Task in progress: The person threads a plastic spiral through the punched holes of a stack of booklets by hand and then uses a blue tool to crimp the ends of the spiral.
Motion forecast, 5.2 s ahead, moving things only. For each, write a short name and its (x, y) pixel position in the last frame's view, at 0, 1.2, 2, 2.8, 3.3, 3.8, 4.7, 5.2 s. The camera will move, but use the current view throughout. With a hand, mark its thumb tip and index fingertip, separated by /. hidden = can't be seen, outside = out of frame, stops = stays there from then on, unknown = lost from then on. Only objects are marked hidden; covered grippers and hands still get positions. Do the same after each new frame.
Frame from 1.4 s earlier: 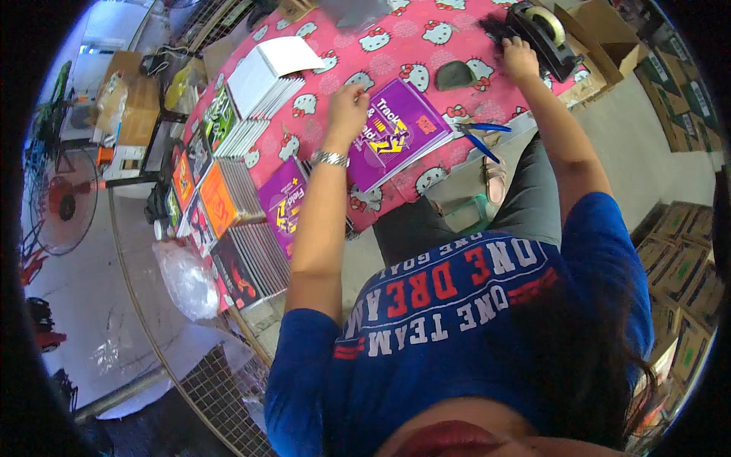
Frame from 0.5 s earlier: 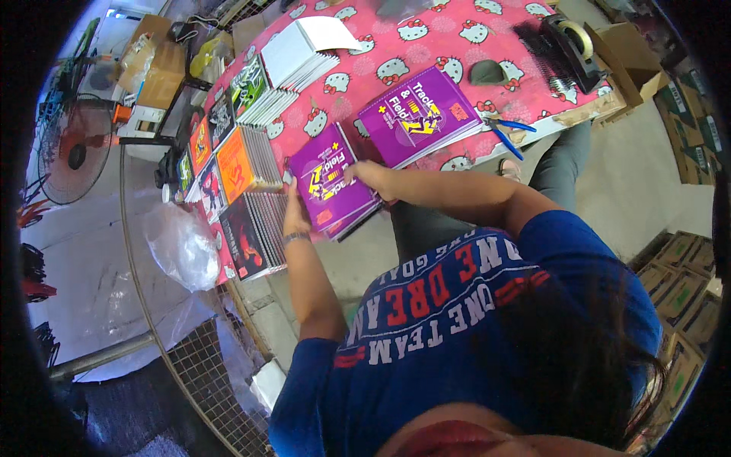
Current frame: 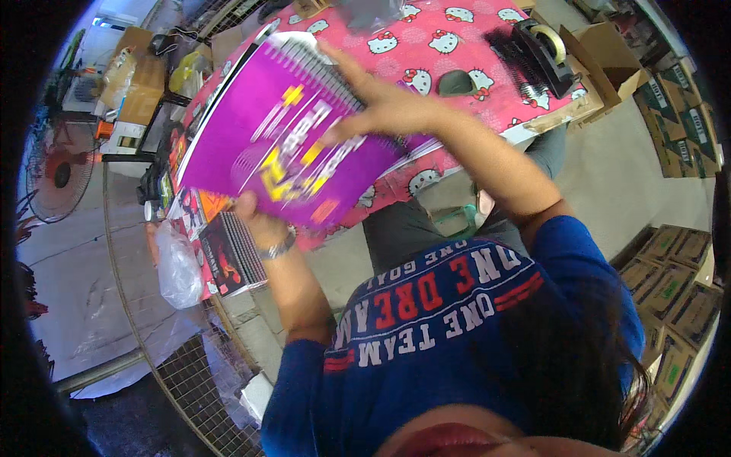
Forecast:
stack of purple spiral-bound booklets: (291, 135) (381, 94) (190, 257) (220, 258) stops
purple Track & Field booklet: (419, 141) (419, 141) (419, 141) (419, 141) (419, 141) (393, 125) (382, 115) (378, 127)
black plastic spiral coil: hidden hidden hidden hidden hidden (512, 49) (441, 105) (437, 120)
left hand: (241, 195)/(257, 153) (395, 140)/(366, 109) (173, 238)/(191, 235) (190, 259)/(205, 260) (274, 108)/(273, 97) (372, 103)/(368, 92) (371, 118)/(366, 106) (388, 129)/(373, 123)
right hand: (327, 139)/(321, 55) (427, 131)/(425, 58) (190, 242)/(214, 220) (232, 223)/(240, 192) (504, 61)/(506, 55) (494, 46)/(488, 34) (417, 107)/(407, 95) (414, 120)/(398, 107)

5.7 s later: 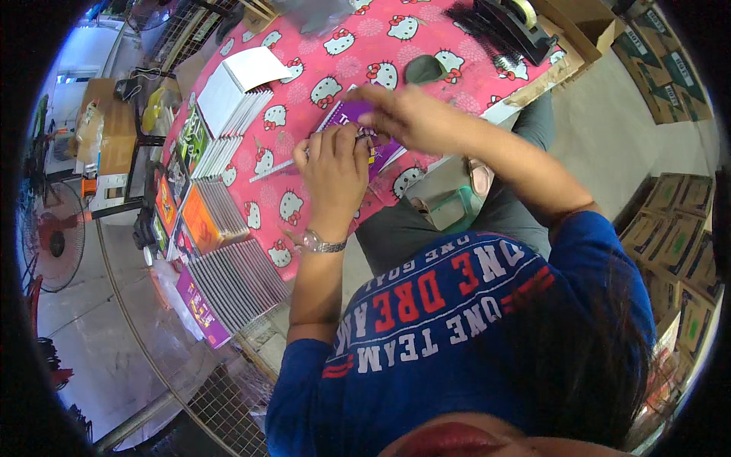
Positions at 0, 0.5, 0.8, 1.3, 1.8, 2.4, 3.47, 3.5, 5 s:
purple Track & Field booklet: (320, 158) (340, 151) (334, 159) (329, 146) (328, 137) (328, 142) (342, 129) (341, 129) (335, 108)
black plastic spiral coil: (411, 128) (421, 126) (439, 102) (456, 117) (417, 107) (399, 117) (373, 112) (372, 112) (323, 81)
dark green rubber pad: (424, 70) (422, 72) (376, 98) (362, 120) (365, 93) (336, 105) (317, 113) (310, 120) (431, 55)
blue-handled pliers: (458, 131) (458, 131) (458, 131) (458, 131) (458, 131) (458, 131) hidden hidden (414, 121)
left hand: (361, 142)/(352, 127) (366, 146)/(346, 136) (360, 156)/(331, 150) (361, 146)/(330, 138) (364, 135)/(329, 127) (342, 140)/(310, 136) (315, 142)/(296, 139) (314, 143)/(298, 140) (297, 131)/(293, 130)
right hand: (377, 123)/(350, 98) (422, 85)/(420, 59) (382, 90)/(361, 84) (375, 126)/(351, 127) (362, 114)/(341, 113) (354, 96)/(317, 113) (315, 123)/(304, 125) (315, 125)/(304, 125) (418, 125)/(419, 97)

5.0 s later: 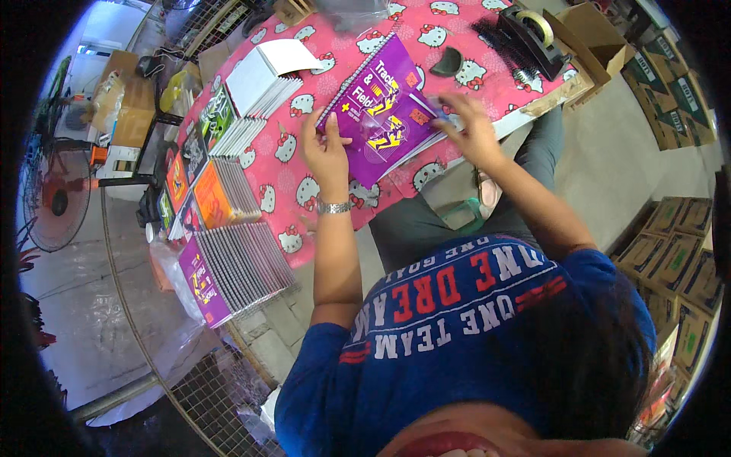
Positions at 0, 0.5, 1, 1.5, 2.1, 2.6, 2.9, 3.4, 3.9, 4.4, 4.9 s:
purple Track & Field booklet: (372, 94) (379, 86) (374, 87) (314, 162) stops
purple Track & Field booklet: (394, 141) (394, 141) (394, 141) (394, 141) (414, 105) (408, 99) (409, 96) (411, 93) (405, 97) (396, 100) (392, 101)
black plastic spiral coil: (356, 74) (358, 78) (350, 84) (295, 156) hidden hidden hidden hidden hidden hidden hidden
black plastic spiral coil: hidden hidden hidden hidden hidden hidden hidden hidden (497, 57) (457, 126) (448, 93)
blue-handled pliers: (440, 115) (363, 138) (369, 155) (494, 108) stops
left hand: (330, 114)/(325, 115) (328, 129)/(323, 116) (333, 128)/(330, 126) (303, 199)/(289, 195) (363, 94)/(357, 86) (382, 104)/(376, 94) (384, 107)/(378, 98) (386, 107)/(378, 99) (386, 111)/(380, 102) (396, 102)/(385, 95) (396, 110)/(385, 102)
right hand: (440, 123)/(443, 98) (363, 156)/(350, 122) (353, 155)/(344, 140) (469, 92)/(475, 80) (497, 37)/(497, 31) (487, 41)/(482, 35) (481, 36)/(481, 37) (482, 34)/(482, 30) (483, 35)/(479, 30) (416, 148)/(417, 92) (420, 98)/(404, 89)

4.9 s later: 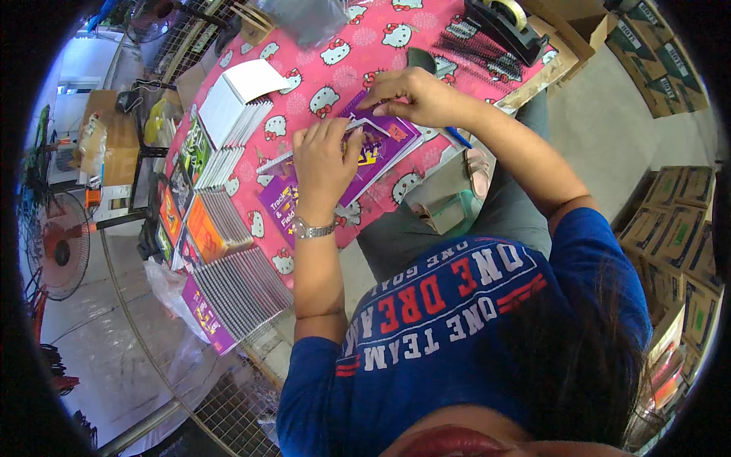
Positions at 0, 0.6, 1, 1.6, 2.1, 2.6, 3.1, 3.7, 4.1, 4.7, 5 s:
purple Track & Field booklet: (337, 143) (335, 148) (334, 143) (323, 146) (314, 158) (326, 158) (330, 152) (331, 148) (329, 147) (335, 141) (340, 137)
black plastic spiral coil: (411, 105) (413, 117) (414, 112) (411, 122) (414, 118) (432, 125) (426, 117) (404, 112) (376, 119) (388, 117) (371, 122)
dark green rubber pad: (420, 61) (420, 61) (420, 61) (420, 61) (397, 70) (372, 111) (356, 125) (356, 121) (337, 109) (339, 107) (318, 125)
left hand: (359, 132)/(347, 124) (363, 134)/(352, 127) (361, 125)/(349, 124) (366, 128)/(357, 115) (374, 138)/(360, 125) (359, 152)/(339, 147) (363, 146)/(340, 145) (363, 142)/(334, 136) (328, 149)/(301, 150) (331, 148)/(307, 149) (313, 154)/(294, 151)
right hand: (382, 115)/(364, 109) (381, 119)/(368, 116) (375, 115)/(360, 104) (380, 123)/(368, 100) (385, 77)/(377, 63) (379, 102)/(341, 101) (375, 114)/(343, 119) (371, 124)/(357, 125) (355, 96)/(321, 116) (345, 126)/(327, 132) (330, 116)/(304, 130)

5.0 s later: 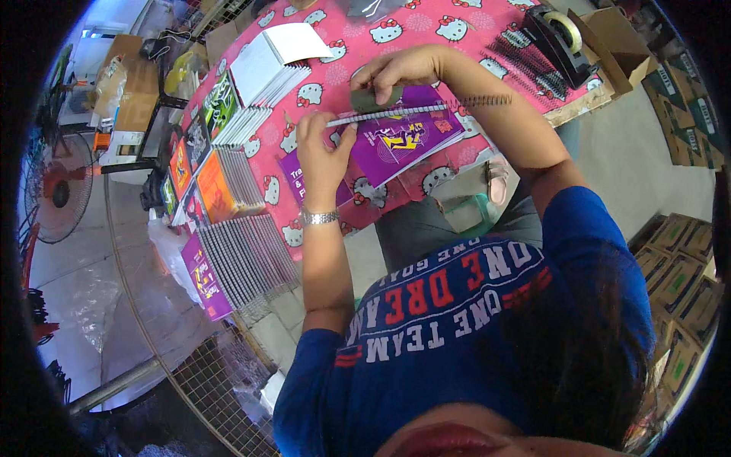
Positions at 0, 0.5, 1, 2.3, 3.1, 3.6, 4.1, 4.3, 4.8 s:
purple Track & Field booklet: (386, 117) (399, 122) (402, 117) (383, 98) (295, 195) (316, 174) stops
purple Track & Field booklet: (403, 139) (403, 139) (403, 139) (403, 139) (403, 139) (414, 124) (452, 105) (453, 125) (473, 103)
black plastic spiral coil: (423, 109) (427, 120) (421, 114) (358, 84) (290, 153) (325, 143) hidden hidden hidden
black plastic spiral coil: hidden hidden hidden hidden hidden (526, 57) (484, 92) (476, 110) (473, 113)
dark green rubber pad: (372, 98) (381, 93) (372, 92) (452, 73) stops
blue-handled pliers: hidden hidden hidden (364, 153) (477, 128) (480, 136) stops
left hand: (352, 128)/(334, 122) (358, 125)/(345, 120) (363, 119)/(347, 109) (338, 131)/(332, 123) (270, 132)/(264, 124) (381, 102)/(382, 94) (361, 112)/(370, 102) (374, 127)/(382, 110) (415, 107)/(389, 98)
right hand: (386, 93)/(351, 102) (384, 102)/(357, 107) (370, 94)/(356, 101) (373, 167)/(357, 131) (478, 133)/(477, 116) (508, 59)/(507, 51) (458, 83)/(447, 73) (450, 112)/(436, 100) (451, 111)/(438, 98)

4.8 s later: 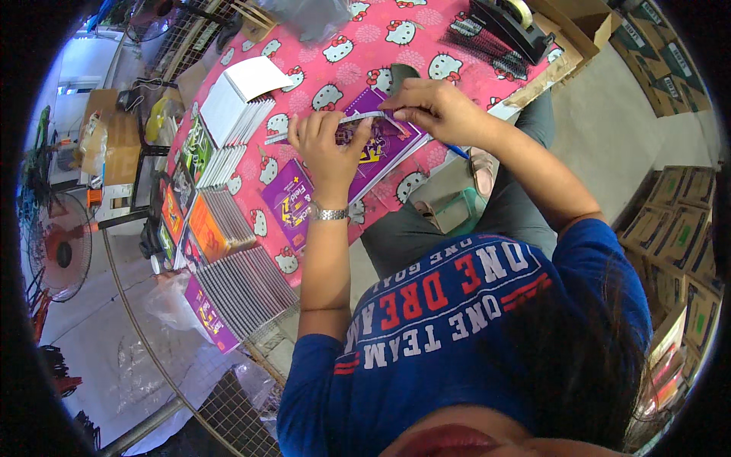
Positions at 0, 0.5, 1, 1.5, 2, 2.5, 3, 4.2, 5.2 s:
purple Track & Field booklet: (346, 130) (306, 147) (334, 134) (361, 129) (343, 137) (291, 175) (289, 179) (304, 145) (204, 232)
black plastic spiral coil: (425, 114) (418, 122) (424, 133) (449, 143) (427, 134) (412, 130) (399, 130) (380, 121) (308, 99)
dark green rubber pad: (403, 75) (403, 75) (398, 79) (382, 111) (380, 102) (363, 109) (343, 127) (318, 117) (412, 83)
blue-handled pliers: (457, 150) (457, 150) (457, 150) (457, 150) (457, 150) (457, 150) (457, 150) (457, 150) (435, 137)
left hand: (369, 120)/(343, 117) (379, 123)/(371, 110) (376, 132)/(366, 123) (371, 141)/(349, 128) (373, 139)/(344, 125) (350, 144)/(317, 132) (349, 149)/(320, 140) (339, 135)/(313, 127) (294, 139)/(295, 136)
right hand: (403, 117)/(387, 107) (400, 119)/(384, 98) (389, 86)/(379, 73) (392, 112)/(372, 115) (387, 116)/(360, 116) (373, 93)/(340, 105) (354, 133)/(337, 130) (334, 118)/(311, 117) (451, 143)/(448, 117)

